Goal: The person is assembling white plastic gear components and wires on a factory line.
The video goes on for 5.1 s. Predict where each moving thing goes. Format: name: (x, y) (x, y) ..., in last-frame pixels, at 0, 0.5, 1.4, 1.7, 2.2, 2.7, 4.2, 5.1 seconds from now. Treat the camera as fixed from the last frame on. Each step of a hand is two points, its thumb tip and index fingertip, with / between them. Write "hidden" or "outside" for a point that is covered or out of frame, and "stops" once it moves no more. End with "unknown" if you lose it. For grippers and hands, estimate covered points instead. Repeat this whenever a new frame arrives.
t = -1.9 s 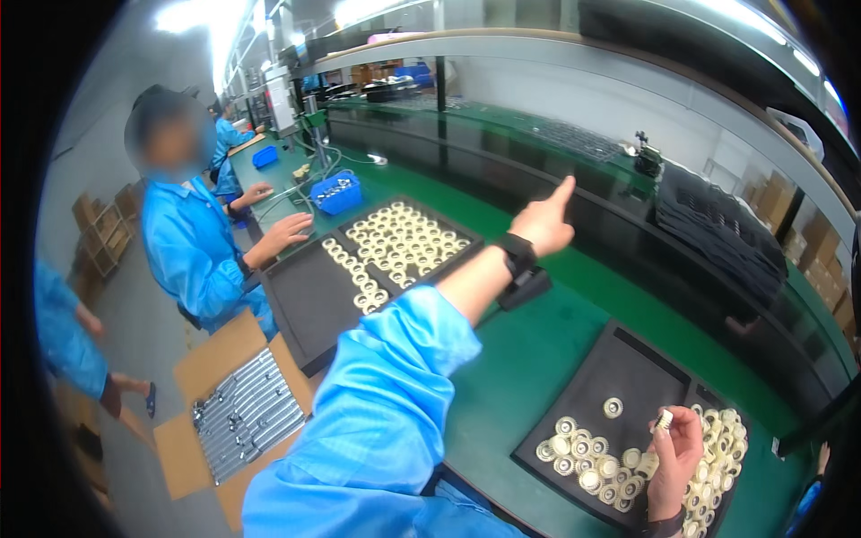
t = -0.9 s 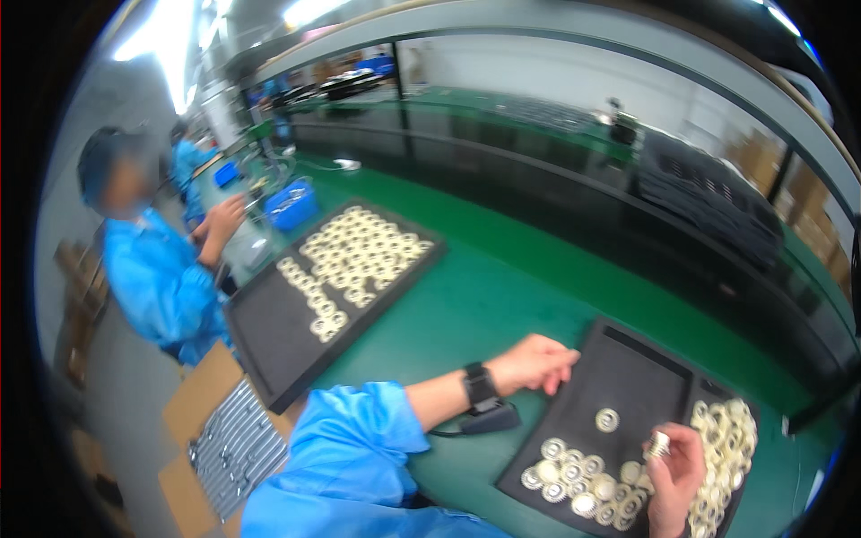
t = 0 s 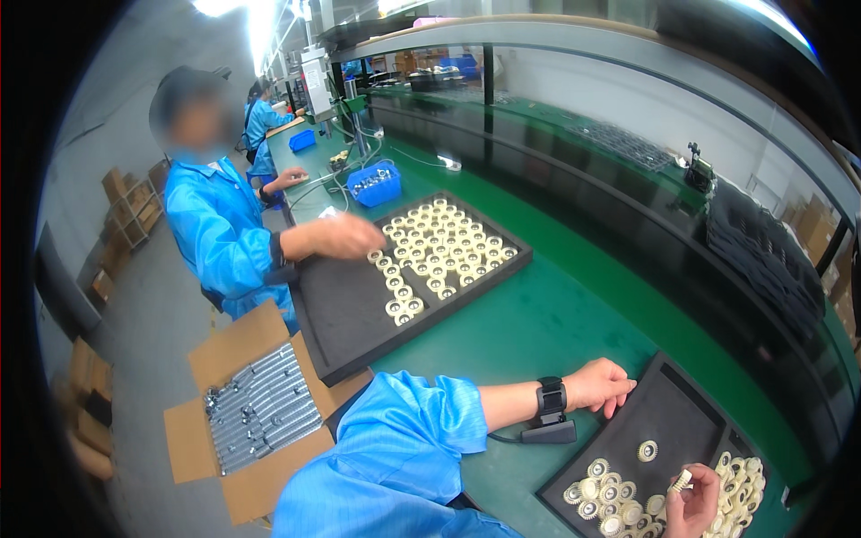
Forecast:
white plastic housing with blue wire: (451, 163) (451, 163) (451, 163) (451, 163) (451, 163) (451, 163) hidden (710, 453)

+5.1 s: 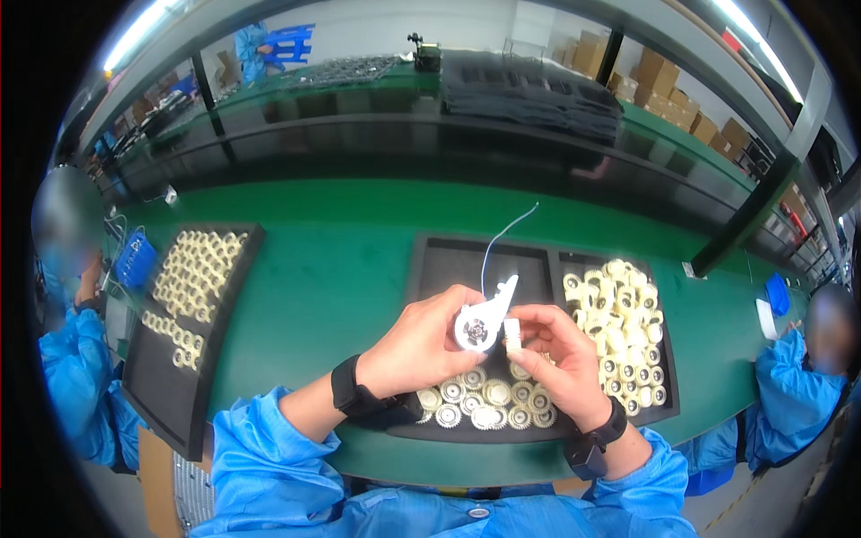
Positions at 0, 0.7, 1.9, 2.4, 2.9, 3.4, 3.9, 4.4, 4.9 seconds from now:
cream plastic gear: (513, 338) (499, 357) (431, 199) (474, 197) stops
white plastic housing with blue wire: (482, 321) (464, 344) (432, 187) (474, 188) stops
cream plastic gear: hidden hidden hidden (493, 332) (526, 331) (487, 350) (478, 351) (490, 353) (515, 368)
left hand: (476, 351)/(481, 303) (504, 385)/(501, 329) (434, 199)/(423, 189) (473, 288)/(467, 271) (465, 348)/(465, 313) (485, 335)/(492, 316) (416, 258)/(406, 233) (263, 187)/(249, 181) (268, 186)/(261, 182)
right hand: (513, 355)/(513, 316) (508, 375)/(509, 340) (486, 364)/(467, 330) (489, 354)/(489, 319) (471, 356)/(477, 316) (491, 359)/(496, 328) (494, 356)/(496, 321) (498, 370)/(497, 333) (503, 371)/(500, 329)

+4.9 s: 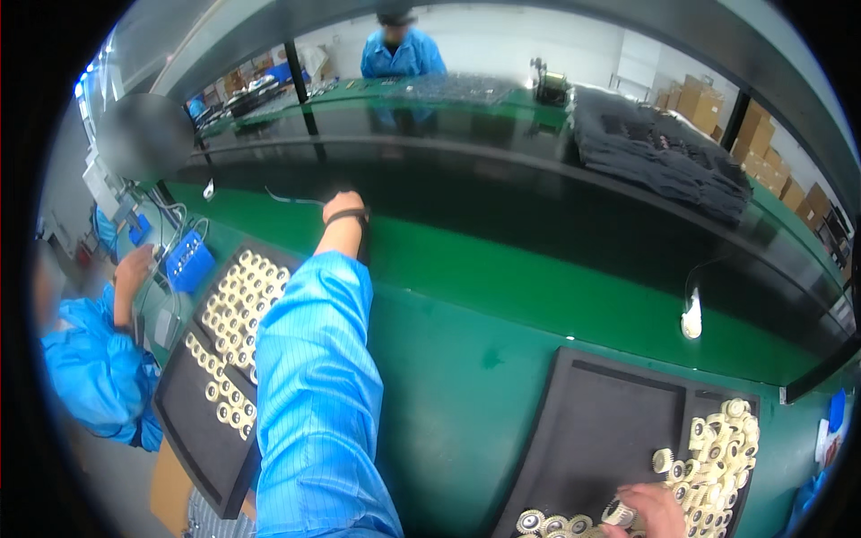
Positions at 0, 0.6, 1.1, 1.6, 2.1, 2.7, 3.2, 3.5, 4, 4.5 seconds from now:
cream plastic gear: (618, 512) (635, 510) (627, 522) (614, 516) (619, 462) (610, 332) (644, 356) stops
white plastic housing with blue wire: hidden (684, 497) outside outside (615, 520) (611, 303) (647, 342) stops
cream plastic gear: hidden hidden hidden hidden hidden hidden hidden hidden (621, 504) (607, 514)
left hand: (358, 211)/(348, 203) (565, 377)/(566, 323) outside/(626, 496) outside/(628, 493) (596, 526)/(610, 495) (523, 237)/(521, 213) (523, 231)/(501, 216) (589, 411)/(591, 386) (578, 472)/(585, 452) (556, 445)/(564, 444)
right hand: (611, 527)/(629, 496) (624, 515)/(642, 491) (627, 535)/(636, 500) (619, 535)/(634, 513) (589, 535)/(605, 519) (576, 537)/(573, 521) outside/(581, 530) (597, 534)/(596, 521) (613, 520)/(620, 499) (600, 525)/(616, 507)

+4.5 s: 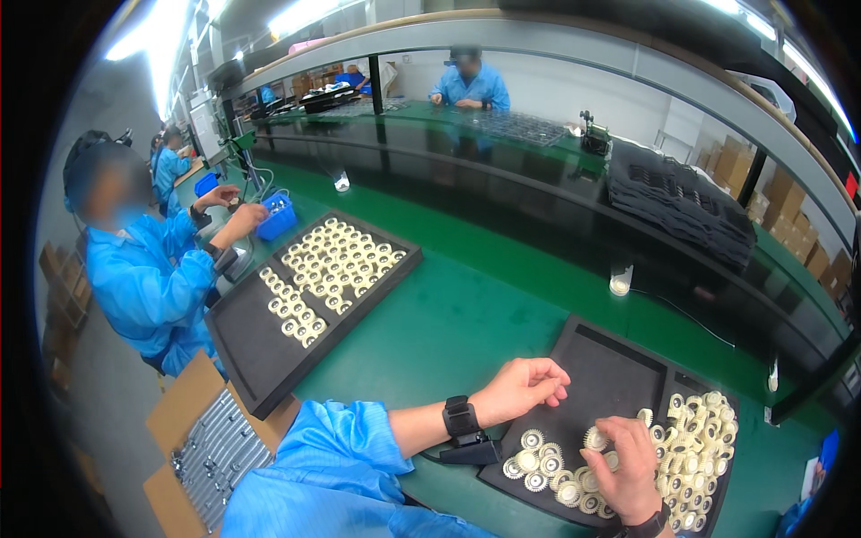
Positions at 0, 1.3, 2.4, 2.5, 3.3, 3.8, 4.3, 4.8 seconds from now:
cream plastic gear: (596, 438) (585, 446) (594, 449) (594, 448) (598, 384) (603, 389) (620, 430) (630, 421)
white plastic housing with blue wire: (342, 182) (342, 182) (342, 182) (342, 182) (411, 194) (446, 217) (601, 333) (633, 405)
left hand: (560, 381)/(566, 385) (556, 385)/(566, 386) (539, 323)/(540, 313) (534, 311)/(533, 300) (425, 208)/(406, 194) (447, 216)/(447, 216) (577, 364)/(585, 331) (588, 403)/(607, 414)
right hand: (589, 455)/(603, 428) (581, 459)/(591, 435) (580, 463)/(590, 438) (580, 464)/(590, 439) (597, 459)/(607, 427) (593, 457)/(602, 427) (602, 453)/(612, 423) (611, 445)/(616, 414)

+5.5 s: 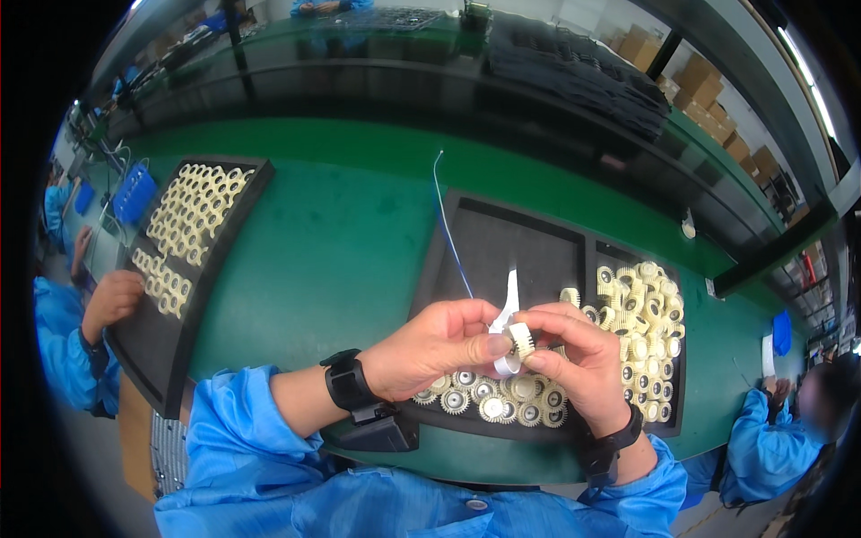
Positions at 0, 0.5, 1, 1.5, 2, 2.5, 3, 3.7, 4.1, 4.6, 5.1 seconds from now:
cream plastic gear: (521, 340) (485, 357) (467, 332) (400, 136) (395, 136) (382, 134) stops
white plastic housing with blue wire: (504, 336) (456, 336) (459, 303) (405, 118) (397, 122) (387, 125) stops
left hand: (505, 338)/(517, 331) (507, 345)/(513, 339) (496, 300)/(512, 284) (399, 126)/(396, 120) (400, 136)/(385, 130) (449, 323)/(455, 307) (505, 326)/(509, 316) (485, 307)/(487, 301) (503, 354)/(513, 323) (504, 372)/(500, 337) (505, 359)/(491, 341)
right hand: (526, 362)/(522, 318) (516, 374)/(522, 333) (511, 358)/(533, 300) (507, 365)/(496, 338) (492, 398)/(471, 373) (485, 382)/(470, 358) (496, 384)/(484, 359) (521, 376)/(516, 354) (517, 366)/(526, 330) (518, 376)/(509, 343) (512, 364)/(509, 336)

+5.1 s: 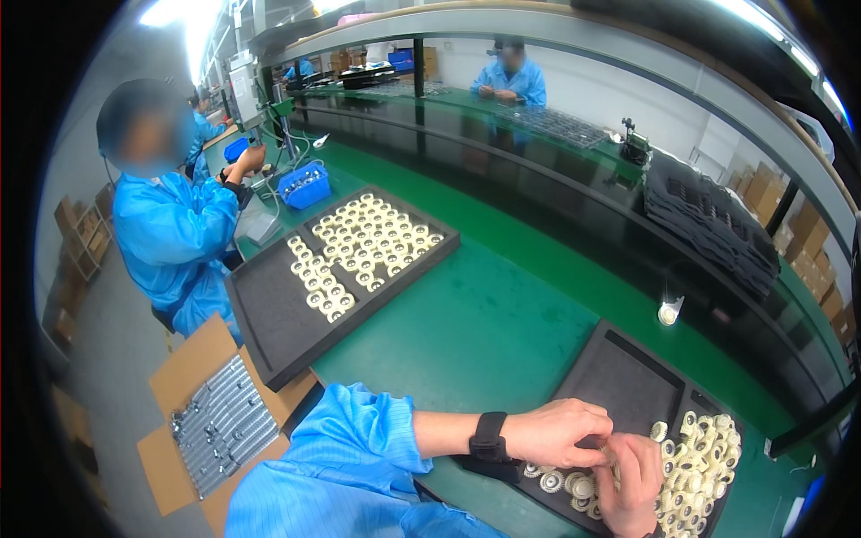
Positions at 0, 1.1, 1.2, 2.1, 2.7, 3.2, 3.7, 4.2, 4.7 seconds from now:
left hand: (601, 459)/(595, 444) (590, 403)/(599, 401) (589, 404)/(599, 401) stops

